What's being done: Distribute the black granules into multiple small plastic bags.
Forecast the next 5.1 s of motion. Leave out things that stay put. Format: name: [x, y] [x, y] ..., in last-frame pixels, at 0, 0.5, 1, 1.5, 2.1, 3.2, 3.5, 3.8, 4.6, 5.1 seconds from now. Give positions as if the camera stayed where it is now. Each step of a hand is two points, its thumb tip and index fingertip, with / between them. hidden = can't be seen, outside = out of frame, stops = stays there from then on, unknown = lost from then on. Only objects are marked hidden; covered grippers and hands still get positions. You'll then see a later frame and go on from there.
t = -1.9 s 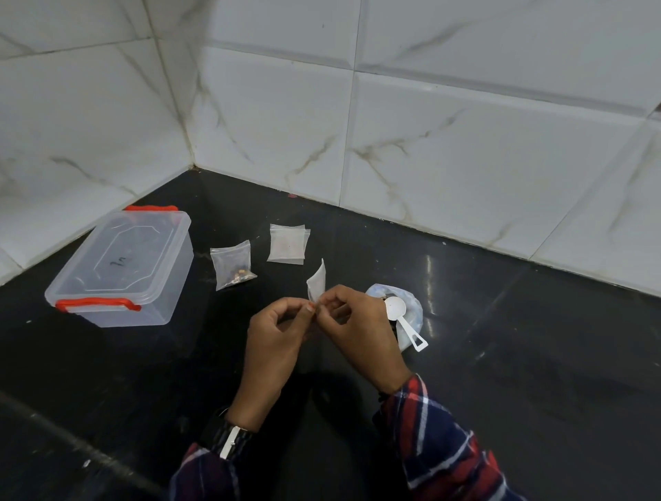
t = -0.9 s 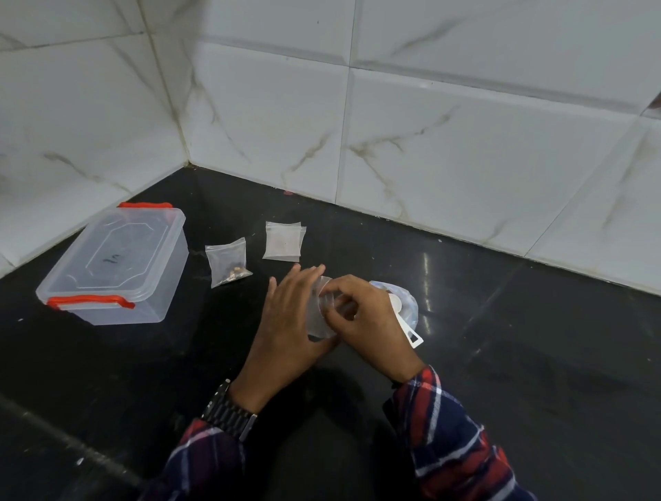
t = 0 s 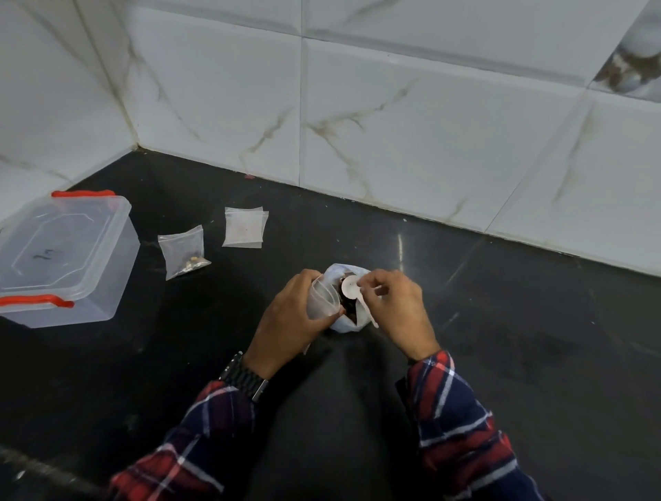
small clear zip bag: [322, 302] [322, 304] [312, 306] [307, 299] [305, 298] [277, 301] [280, 303] [287, 301] [296, 296] [292, 290]
white plastic measuring scoop: [359, 296] [366, 288] [355, 291] [352, 293] [350, 293] [265, 303] [261, 311] [271, 304] [285, 293] [272, 296]
left hand: [345, 309]/[325, 281] [337, 304]/[318, 285] [331, 301]/[308, 286] [322, 290]/[300, 277] [318, 289]/[298, 277] [306, 296]/[287, 277] [308, 297]/[287, 277] [315, 298]/[292, 282] [316, 290]/[293, 277] [307, 284]/[284, 267]
right hand: [362, 286]/[355, 285] [366, 297]/[362, 288] [356, 296]/[350, 289] [351, 290]/[345, 293] [350, 290]/[345, 301] [309, 307]/[294, 283] [311, 313]/[294, 290] [317, 297]/[308, 279] [322, 283]/[314, 272] [315, 285]/[310, 269]

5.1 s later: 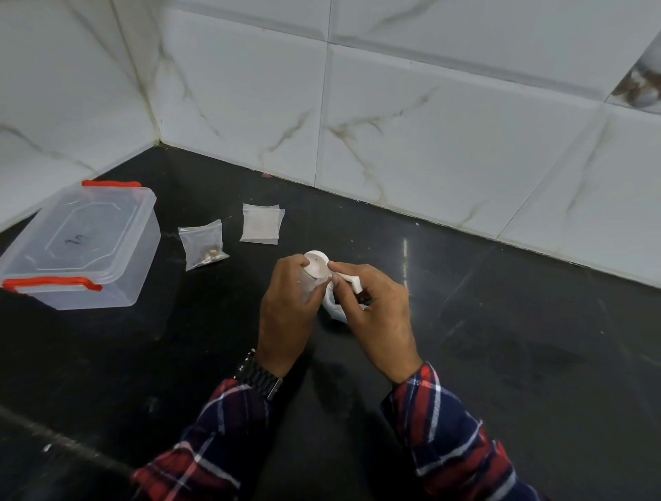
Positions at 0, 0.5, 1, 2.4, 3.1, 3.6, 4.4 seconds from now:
small clear zip bag: [312, 284] [318, 298] [321, 303] [319, 305] [303, 296] [305, 293] [318, 301]
white plastic measuring scoop: [329, 272] [366, 286] [354, 288] [360, 291] [345, 277] [325, 289] [352, 290]
left hand: [326, 279]/[306, 261] [338, 298]/[302, 260] [339, 300]/[318, 286] [343, 300]/[320, 283] [329, 297]/[303, 271] [333, 295]/[314, 276] [337, 304]/[318, 289]
right hand: [337, 279]/[333, 264] [373, 286]/[363, 281] [354, 299]/[348, 283] [370, 283]/[362, 293] [356, 281]/[348, 272] [333, 306]/[324, 284] [353, 294]/[347, 288]

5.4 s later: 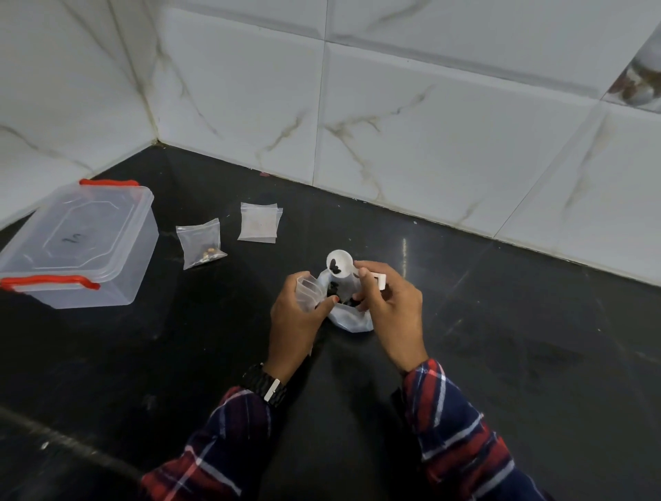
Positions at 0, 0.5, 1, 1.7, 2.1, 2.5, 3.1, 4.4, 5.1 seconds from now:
white plastic measuring scoop: [352, 270] [324, 283] [336, 278] [346, 285] [348, 288] [347, 289] [352, 291] [354, 292] [356, 287]
left hand: [336, 296]/[312, 274] [335, 289]/[315, 272] [342, 285]/[319, 267] [329, 297]/[314, 284] [328, 295]/[313, 282] [330, 292]/[312, 279] [330, 290]/[310, 278] [328, 305]/[318, 292] [330, 303]/[315, 287]
right hand: [362, 271]/[353, 266] [336, 304]/[325, 279] [345, 293]/[340, 274] [347, 293]/[342, 280] [353, 284]/[345, 291] [351, 284]/[344, 287] [361, 281]/[353, 293] [366, 285]/[357, 294] [371, 282]/[358, 287]

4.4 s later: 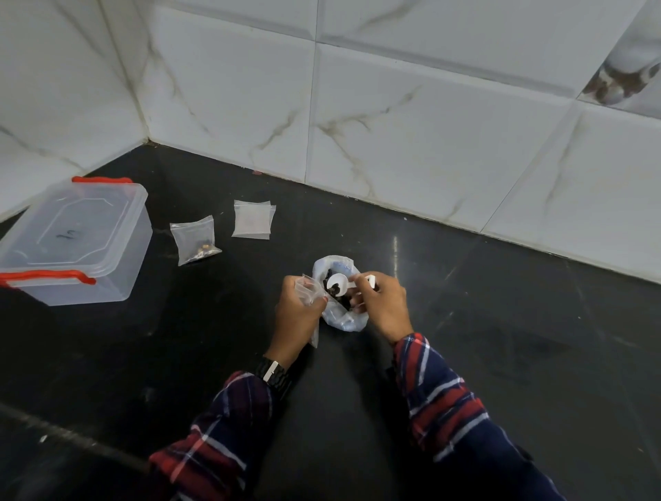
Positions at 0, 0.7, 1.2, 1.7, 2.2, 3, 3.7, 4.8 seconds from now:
small clear zip bag: [310, 295] [307, 293] [300, 283] [298, 285] [292, 304] [280, 307] [278, 306] [264, 304]
white plastic measuring scoop: [347, 284] [350, 280] [313, 270] [349, 272] [340, 291] hidden hidden [346, 294]
left hand: [322, 298]/[312, 284] [325, 295]/[309, 280] [319, 283]/[304, 265] [314, 283]/[298, 263] [300, 286]/[300, 284] [253, 296]/[260, 292] [251, 293]/[257, 290] [247, 281]/[254, 281]
right hand: [359, 277]/[350, 286] [364, 274]/[351, 279] [320, 289]/[311, 268] [353, 274]/[348, 263] [331, 288]/[325, 275] [294, 280]/[292, 286] [287, 283]/[283, 289] [257, 277]/[254, 281]

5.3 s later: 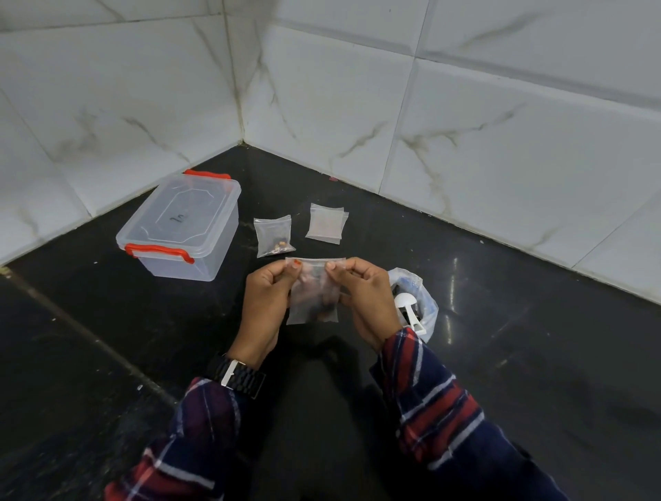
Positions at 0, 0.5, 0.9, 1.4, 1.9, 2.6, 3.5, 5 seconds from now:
small clear zip bag: [314, 291] [292, 271] [278, 264] [273, 252] stops
small clear zip bag: [325, 222] [325, 222] [325, 222] [325, 222] [324, 220] [338, 216] [339, 312] [348, 299]
left hand: [297, 261]/[313, 264] [275, 245]/[274, 241] [265, 251]/[266, 234] [266, 253]/[259, 235] [308, 219]/[304, 213] [321, 214]/[319, 216] [325, 298]/[329, 293] [344, 304]/[352, 304]
right hand: [329, 267]/[323, 271] [313, 244]/[305, 256] [289, 255]/[290, 247] [282, 250]/[280, 235] [323, 218]/[327, 213] [347, 224]/[350, 214] [349, 286]/[347, 290] [349, 308]/[349, 307]

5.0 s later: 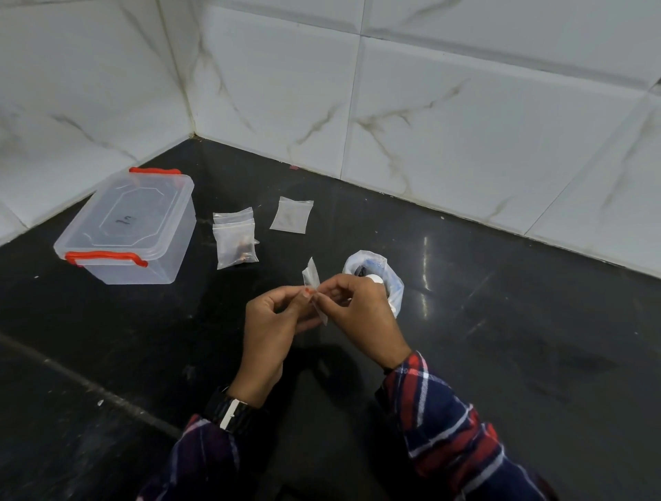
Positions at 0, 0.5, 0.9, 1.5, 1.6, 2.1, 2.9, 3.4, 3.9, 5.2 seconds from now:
small clear zip bag: [313, 286] [311, 285] [312, 288] [322, 288] [323, 287] [337, 281] [344, 272] [338, 272] stops
left hand: [308, 292]/[316, 290] [312, 293]/[320, 291] [308, 290]/[306, 285] [341, 299]/[326, 259] [344, 297]/[331, 261] [360, 288]/[346, 268] [356, 277]/[343, 262] [355, 273]/[341, 263] [354, 274]/[340, 266] [353, 284]/[346, 265]
right hand: [314, 295]/[314, 293] [317, 293]/[323, 299] [340, 284]/[325, 286] [322, 291]/[320, 268] [321, 290]/[324, 270] [362, 274]/[344, 271] [379, 288]/[368, 286] [371, 271]/[373, 275] [370, 281]/[363, 279] [381, 268]/[376, 277]

